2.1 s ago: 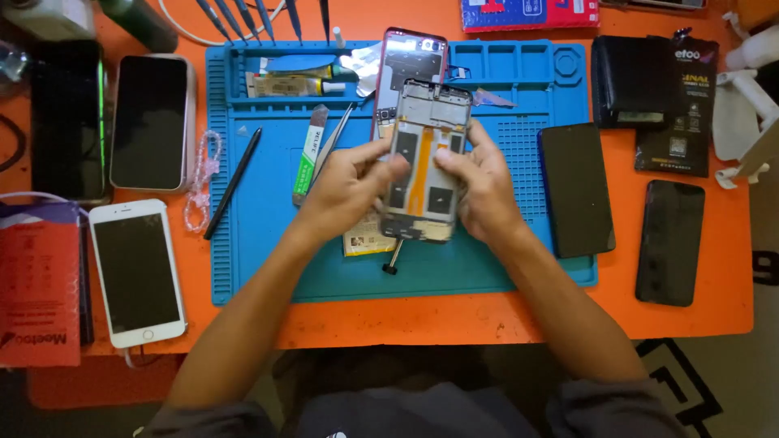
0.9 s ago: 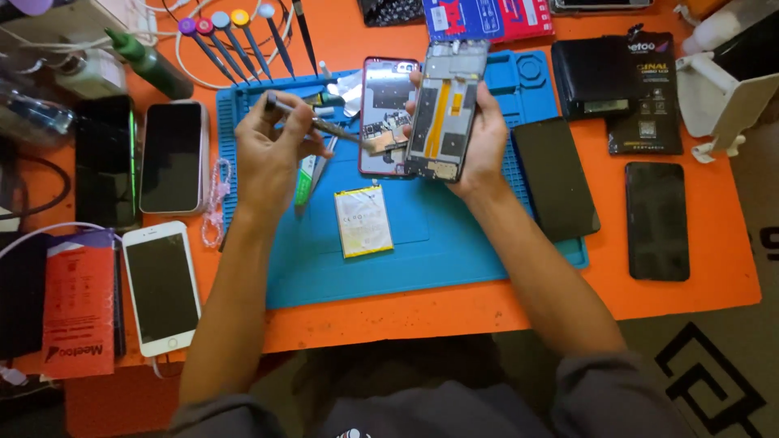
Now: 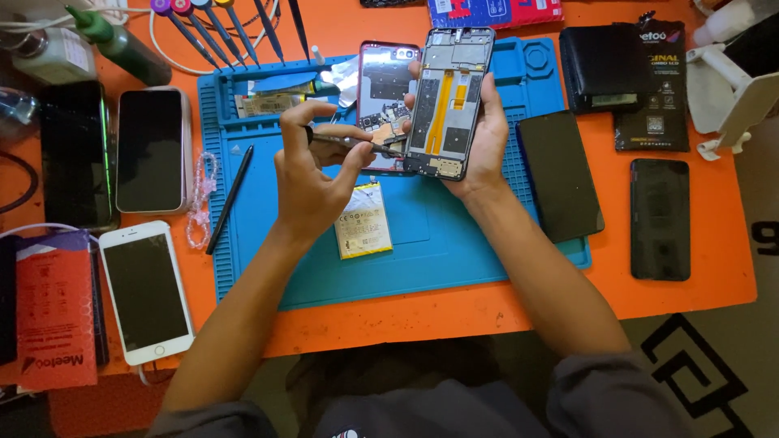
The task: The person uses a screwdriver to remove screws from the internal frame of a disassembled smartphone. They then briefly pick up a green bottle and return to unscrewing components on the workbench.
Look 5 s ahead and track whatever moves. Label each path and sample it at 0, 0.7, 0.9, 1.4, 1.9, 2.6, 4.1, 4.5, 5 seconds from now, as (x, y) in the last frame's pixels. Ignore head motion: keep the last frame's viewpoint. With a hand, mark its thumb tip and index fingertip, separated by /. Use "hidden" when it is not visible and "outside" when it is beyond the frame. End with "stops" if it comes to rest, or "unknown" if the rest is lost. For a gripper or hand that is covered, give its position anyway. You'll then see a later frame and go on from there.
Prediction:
phone internal frame with orange flex cable: (449, 103) (449, 105) (449, 105) (449, 100) (439, 103) (458, 96) (455, 99) (441, 107) (427, 114)
metal precision screwdriver: (351, 144) (351, 144) (351, 144) (371, 160) (368, 161) (362, 153) (365, 154) (372, 163) (364, 165)
left hand: (371, 148)/(336, 117) (372, 147)/(337, 117) (371, 147)/(336, 117) (373, 165)/(369, 165) (377, 156)/(358, 155) (369, 153)/(360, 150) (370, 158)/(363, 154) (362, 155)/(355, 174) (360, 150)/(345, 165)
right hand: (488, 78)/(437, 54) (489, 79)/(435, 56) (489, 78)/(435, 55) (484, 79)/(435, 53) (468, 89)/(421, 58) (502, 74)/(440, 47) (493, 74)/(436, 50) (475, 82)/(426, 60) (456, 92)/(415, 64)

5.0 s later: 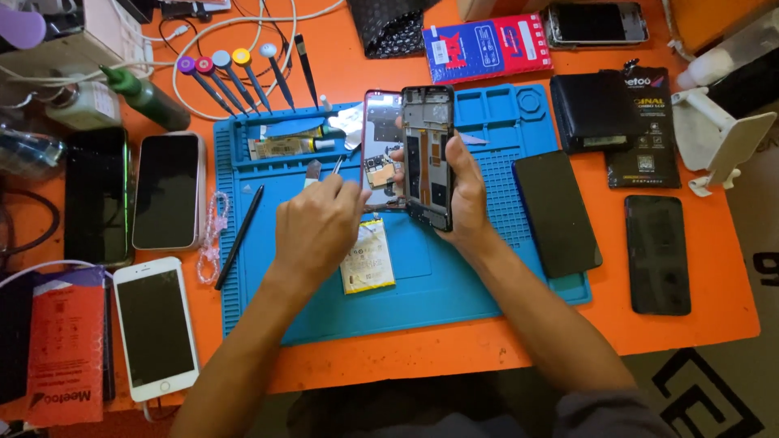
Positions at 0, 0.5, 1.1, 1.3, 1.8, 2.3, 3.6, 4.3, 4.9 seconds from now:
phone internal frame with orange flex cable: (427, 158) (442, 150) (444, 147) (445, 146) (446, 145) (440, 146) (446, 143) (443, 146) (440, 147)
metal precision screwdriver: (369, 207) (376, 208) (371, 200) (374, 199) (381, 205) (378, 209) (381, 207) (392, 213) (391, 214)
left hand: (365, 190)/(351, 205) (375, 205)/(367, 199) (366, 197)/(354, 193) (372, 199)/(356, 202) (373, 202)/(362, 210) (369, 200)/(364, 205) (381, 205)/(364, 205) (392, 211)/(375, 215) (399, 216)/(379, 214)
right hand: (454, 139)/(416, 113) (471, 135)/(427, 108) (477, 126)/(433, 100) (480, 126)/(436, 100) (481, 126)/(439, 99) (468, 133)/(423, 106) (478, 129)/(434, 96) (475, 131)/(426, 104) (470, 133)/(426, 106)

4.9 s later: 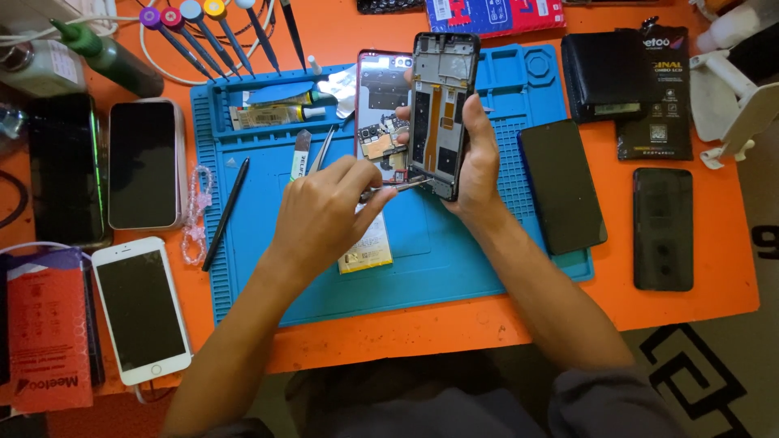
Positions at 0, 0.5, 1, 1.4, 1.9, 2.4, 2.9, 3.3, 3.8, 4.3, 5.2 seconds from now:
phone internal frame with orange flex cable: (442, 116) (439, 114) (440, 114) (433, 116) (446, 110) (441, 105) (443, 105) (459, 101) (465, 99) (460, 100) (450, 103)
metal precision screwdriver: (387, 190) (385, 196) (382, 192) (384, 194) (385, 192) (377, 186) (378, 186) (369, 180) (366, 176) (364, 179) (365, 183)
left hand: (396, 192)/(374, 191) (389, 204)/(382, 192) (387, 201)/(375, 191) (380, 190)/(366, 206) (382, 199)/(375, 199) (392, 188)/(369, 187) (385, 179)/(367, 182) (378, 183)/(358, 184) (373, 181)/(351, 180) (376, 183)/(353, 180) (375, 188)/(358, 180)
right hand: (476, 100)/(426, 68) (466, 108)/(429, 70) (473, 105)/(431, 66) (466, 116)/(428, 74) (483, 116)/(446, 69) (464, 120)/(442, 68) (470, 111)/(442, 62) (497, 100)/(442, 55) (509, 96)/(448, 54) (501, 100)/(432, 61) (484, 116)/(436, 62)

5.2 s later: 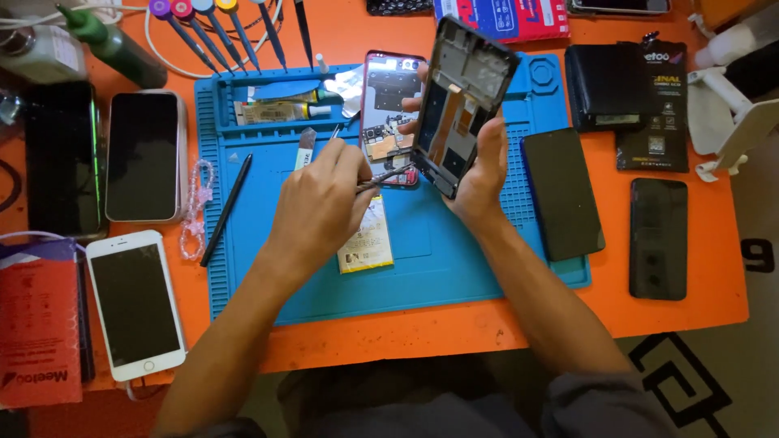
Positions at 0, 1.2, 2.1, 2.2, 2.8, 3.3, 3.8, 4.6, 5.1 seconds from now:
metal precision screwdriver: (370, 184) (385, 183) (386, 183) (389, 183) (393, 186) (392, 184) (393, 185) (385, 185) (378, 186)
left hand: (379, 188)/(363, 180) (392, 191)/(372, 193) (378, 177)/(370, 181) (383, 178)/(374, 187) (397, 194)/(377, 191) (378, 184)/(372, 192) (388, 179)/(373, 188) (392, 191)/(364, 194) (387, 194)/(372, 187)
right hand: (495, 121)/(449, 66) (492, 106)/(436, 72) (493, 106)/(436, 73) (495, 103)/(434, 72) (494, 107)/(430, 82) (493, 104)/(433, 75) (490, 103)/(428, 76) (490, 105)/(433, 73) (495, 102)/(437, 70)

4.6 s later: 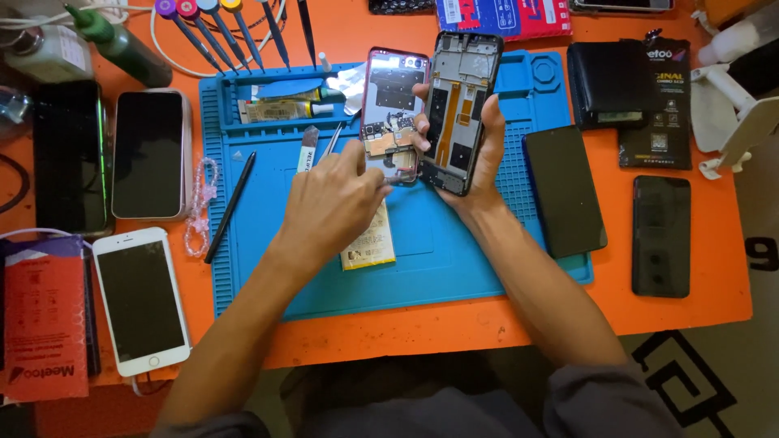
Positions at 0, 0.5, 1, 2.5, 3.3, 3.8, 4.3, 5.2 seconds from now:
left hand: (394, 189)/(367, 191) (390, 191)/(374, 185) (385, 174)/(363, 187) (388, 172)/(363, 186) (396, 181)/(370, 182) (386, 178)/(361, 190) (391, 180)/(365, 188) (385, 197)/(376, 181)
right hand: (492, 102)/(435, 70) (497, 98)/(439, 68) (507, 97)/(445, 64) (483, 106)/(427, 69) (485, 108)/(426, 74) (496, 103)/(436, 66) (496, 101)/(438, 66) (489, 104)/(430, 67)

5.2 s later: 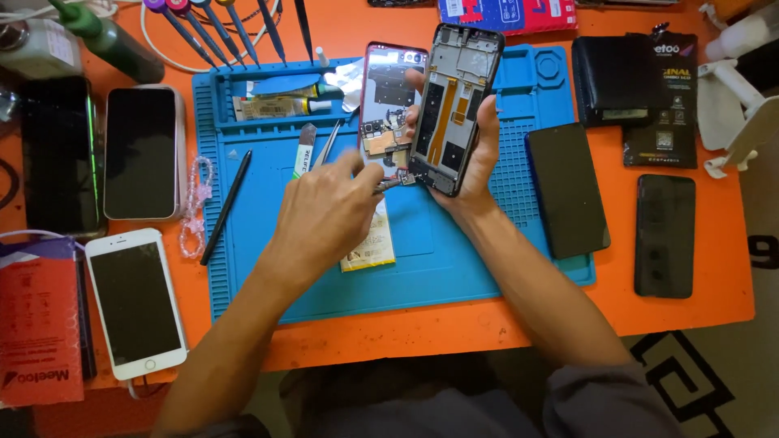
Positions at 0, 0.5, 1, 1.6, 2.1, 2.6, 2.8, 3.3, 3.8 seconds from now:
phone internal frame with orange flex cable: (455, 108) (454, 108) (455, 109) (460, 108) (440, 140) (435, 139) (434, 140) (439, 136) (439, 134)
metal precision screwdriver: (382, 186) (387, 183) (380, 183) (367, 175) (360, 171) stops
left hand: (385, 198)/(375, 181) (391, 174)/(369, 170) (390, 189)/(365, 187) (377, 177)/(354, 177) (360, 173)/(348, 172) (358, 176)/(346, 177) (362, 179)/(349, 181) (356, 176)/(345, 179) (352, 175)/(341, 178)
right hand: (492, 103)/(432, 64) (492, 102)/(425, 70) (496, 99)/(430, 65) (501, 99)/(442, 58) (463, 114)/(410, 113) (444, 112)/(408, 114) (447, 111)/(409, 116) (450, 106)/(414, 116) (448, 103)/(413, 122)

